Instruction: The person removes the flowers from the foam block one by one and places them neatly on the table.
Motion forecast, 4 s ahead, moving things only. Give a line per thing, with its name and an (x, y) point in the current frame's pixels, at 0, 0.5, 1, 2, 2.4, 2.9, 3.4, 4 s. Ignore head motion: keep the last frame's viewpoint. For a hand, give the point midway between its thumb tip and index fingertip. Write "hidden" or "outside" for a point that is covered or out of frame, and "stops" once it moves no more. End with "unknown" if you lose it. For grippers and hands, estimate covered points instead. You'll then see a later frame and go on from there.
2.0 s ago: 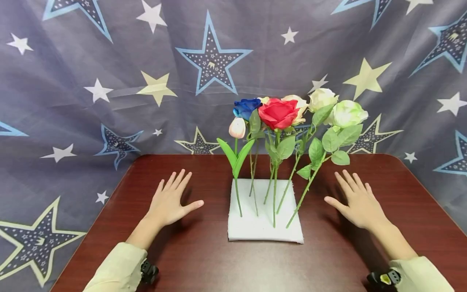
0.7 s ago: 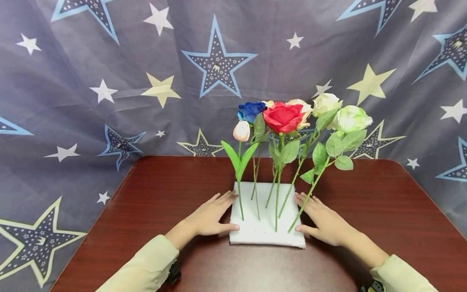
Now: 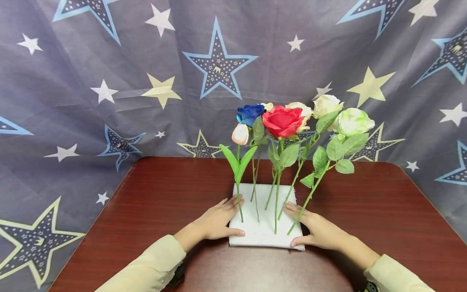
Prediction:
white foam block: (266, 216) (266, 216) (259, 215) (236, 211) (227, 209) (219, 208) (214, 207) (210, 206)
pale green rose: (332, 159) (330, 159) (322, 158) (290, 153) (279, 151) (269, 149) (263, 149) (259, 148)
red rose: (280, 161) (279, 161) (271, 160) (241, 157) (229, 156) (220, 155) (213, 154) (207, 153)
cream white rose: (308, 150) (307, 150) (299, 150) (272, 146) (260, 146) (252, 145) (247, 144) (243, 143)
right hand: (282, 225) (280, 225) (274, 223) (249, 217) (240, 215) (232, 214) (227, 213) (225, 207)

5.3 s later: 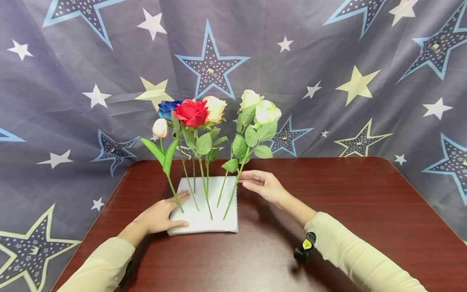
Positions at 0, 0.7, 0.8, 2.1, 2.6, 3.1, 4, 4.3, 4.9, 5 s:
pale green rose: (250, 147) (250, 147) (250, 147) (250, 147) (255, 152) (261, 148) (300, 157) (313, 161) (338, 173) (341, 176)
right hand: (236, 179) (231, 181) (230, 182) (228, 184) (227, 186) (239, 180) (288, 184) (303, 187) (331, 194) (336, 196)

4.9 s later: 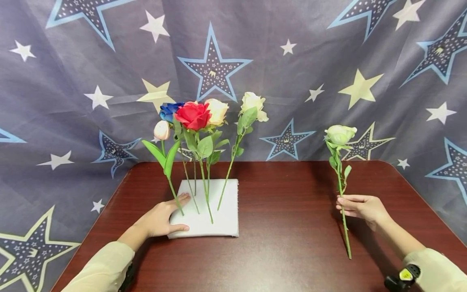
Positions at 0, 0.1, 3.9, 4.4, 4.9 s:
pale green rose: (340, 177) (344, 180) hidden hidden (361, 195)

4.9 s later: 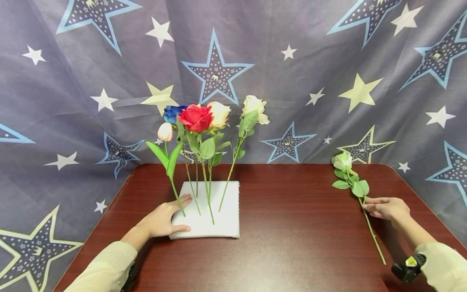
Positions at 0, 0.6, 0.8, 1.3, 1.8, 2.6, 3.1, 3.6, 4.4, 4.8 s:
red rose: (203, 158) (203, 158) (203, 158) (203, 158) (203, 158) (203, 158) (201, 161) (213, 161) (216, 159) (224, 155)
right hand: (355, 204) (324, 191) (309, 185) (273, 185) (245, 187) (208, 191) (203, 196) (205, 196) (208, 192) (214, 187)

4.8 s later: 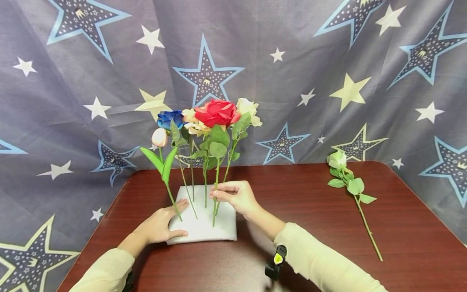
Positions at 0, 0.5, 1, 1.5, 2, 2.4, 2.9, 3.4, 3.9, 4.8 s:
red rose: (218, 158) (244, 155) (269, 158) (291, 163) (316, 167) (326, 170) (335, 174) (340, 184) (339, 191) (338, 195)
right hand: (209, 190) (231, 186) (256, 187) (280, 192) (307, 195) (321, 198) (331, 197) (335, 203) (332, 208) (337, 209)

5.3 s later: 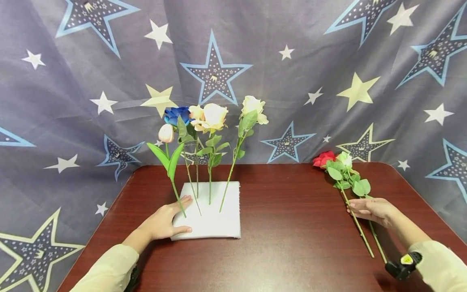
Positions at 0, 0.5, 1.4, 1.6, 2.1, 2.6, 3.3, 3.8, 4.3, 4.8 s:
right hand: (342, 206) (347, 195) (291, 178) (277, 178) (243, 181) (227, 175) (224, 179) stops

